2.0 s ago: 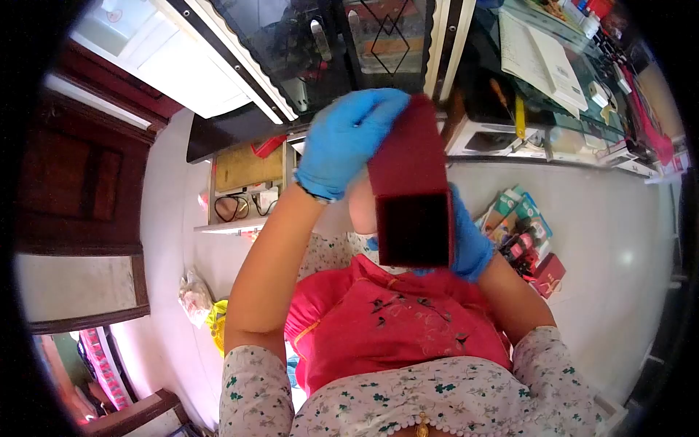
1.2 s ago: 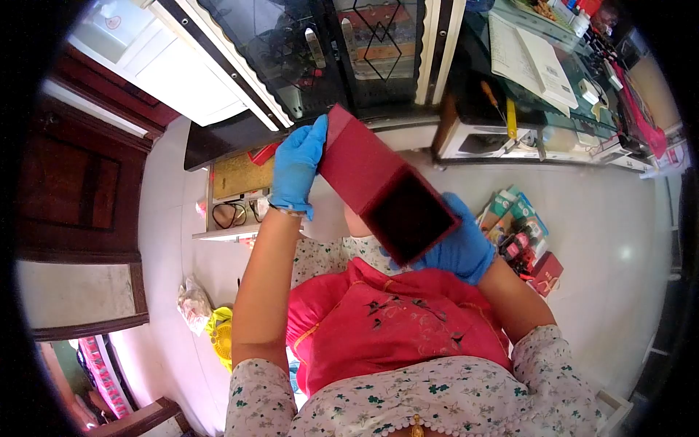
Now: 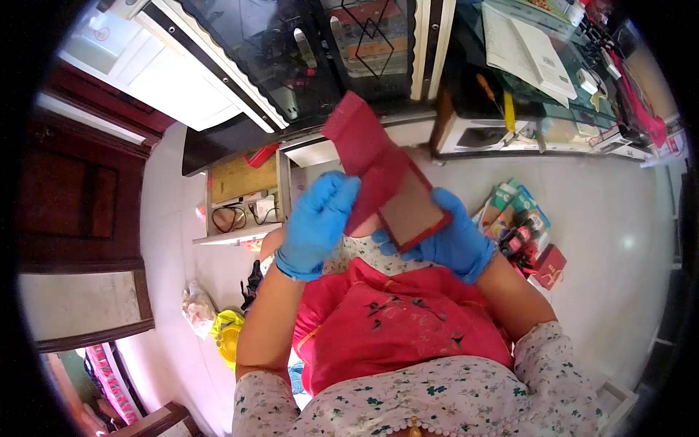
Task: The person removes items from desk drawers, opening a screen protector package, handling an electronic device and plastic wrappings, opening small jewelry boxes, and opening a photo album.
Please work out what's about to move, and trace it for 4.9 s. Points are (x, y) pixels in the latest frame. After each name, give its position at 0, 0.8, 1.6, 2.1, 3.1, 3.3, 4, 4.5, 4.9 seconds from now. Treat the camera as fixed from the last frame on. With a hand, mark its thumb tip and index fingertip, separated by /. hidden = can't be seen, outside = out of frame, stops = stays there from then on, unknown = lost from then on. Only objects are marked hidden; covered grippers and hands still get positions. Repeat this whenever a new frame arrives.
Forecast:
small maroon jewelry box with flap lid: (393, 188) (395, 175) (468, 201) (555, 266) (548, 254) stops
left hand: (350, 188)/(355, 190) (410, 232)/(420, 217) (382, 204)/(369, 157) (305, 191)/(300, 159) (317, 192)/(315, 162) (314, 192)/(311, 163) (270, 206)/(264, 186) (243, 212)/(242, 207) (249, 160)/(258, 163)
right hand: (438, 188)/(388, 201) (445, 176)/(397, 181) (501, 205)/(488, 204) (568, 272)/(565, 271) (559, 264)/(556, 266) (556, 271)/(553, 272) (549, 231)/(540, 226) (299, 163)/(288, 170) (277, 186)/(275, 196)

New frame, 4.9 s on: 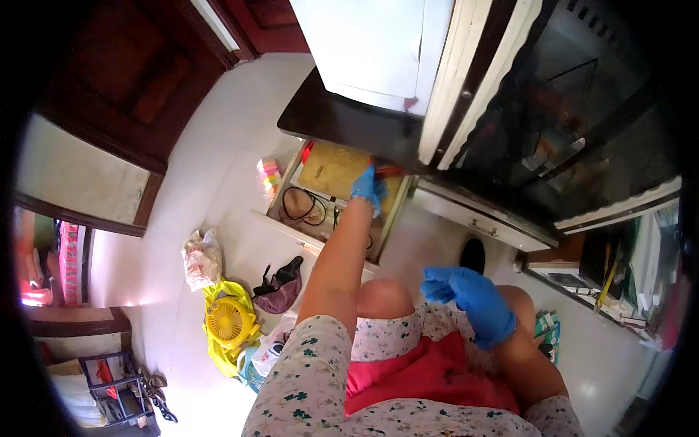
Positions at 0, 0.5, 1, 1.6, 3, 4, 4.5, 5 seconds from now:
red jewelry box with brown top: (387, 170) (387, 170) (387, 171) (379, 192) (510, 308) (507, 289) (512, 297) (510, 294)
left hand: (373, 165)/(378, 174) (370, 161)/(372, 165) (390, 171)/(368, 150) (372, 188)/(369, 188) (484, 354)/(534, 277) (531, 273)/(505, 237) (565, 295)/(526, 254) (546, 286)/(518, 249)
right hand: (454, 273)/(433, 271) (446, 275)/(426, 277) (456, 275)/(431, 278) (448, 273)/(427, 270) (540, 293)/(502, 269) (548, 286)/(508, 273) stops

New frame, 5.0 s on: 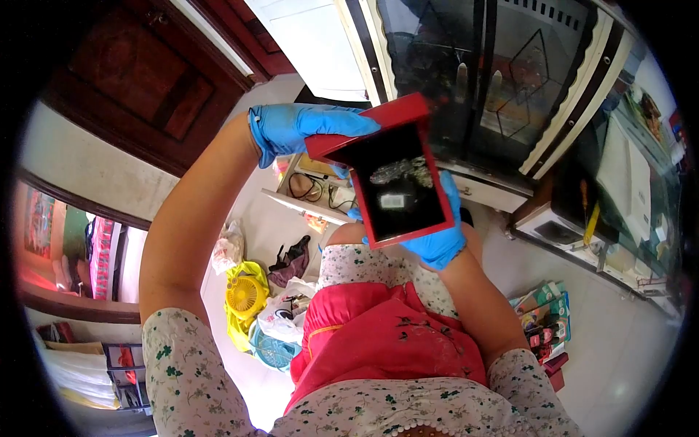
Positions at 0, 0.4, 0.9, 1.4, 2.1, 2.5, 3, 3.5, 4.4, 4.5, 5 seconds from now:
red jewelry box with brown top: (390, 172) (390, 170) (389, 172) (402, 181) (401, 173) (378, 185) (366, 186) (398, 171) (385, 168) stops
left hand: (358, 126)/(374, 132) (354, 132)/(371, 134) (354, 133)/(372, 143) (392, 198)/(399, 132) (371, 209)/(374, 193) (356, 218)/(361, 200) (352, 219)/(357, 206) (318, 216)/(312, 198) (332, 221)/(333, 210) (332, 221)/(333, 209) (330, 226)/(333, 212)
right hand: (437, 167)/(388, 160) (437, 167)/(388, 159) (438, 165)/(389, 159) (443, 165)/(395, 156) (446, 167)/(415, 153) (432, 177)/(400, 168) (406, 187)/(395, 169) (438, 168)/(427, 166) (417, 163)/(414, 165) stops

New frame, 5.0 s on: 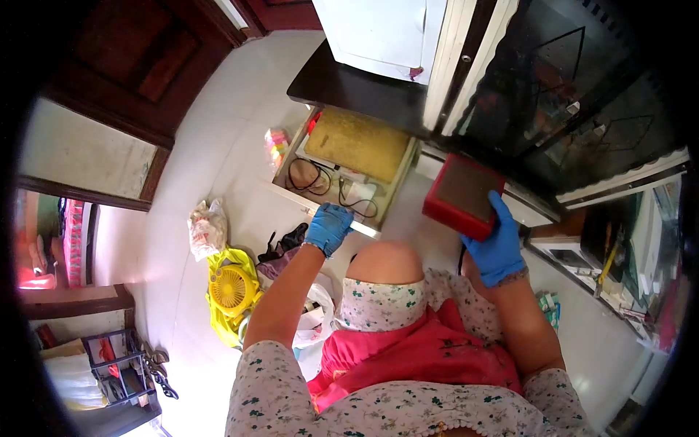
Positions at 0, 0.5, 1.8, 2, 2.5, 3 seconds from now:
red jewelry box with brown top: (464, 197) (484, 196) (399, 100) (401, 93) stops
left hand: (349, 230)/(352, 213) (347, 226)/(345, 219) (379, 95)/(380, 97) (366, 103)/(368, 101) (328, 149)/(339, 154) (337, 134)/(340, 143)
right hand: (495, 196)/(482, 189) (515, 199)/(498, 191) (444, 171)/(425, 174) (449, 174)/(426, 174) stops

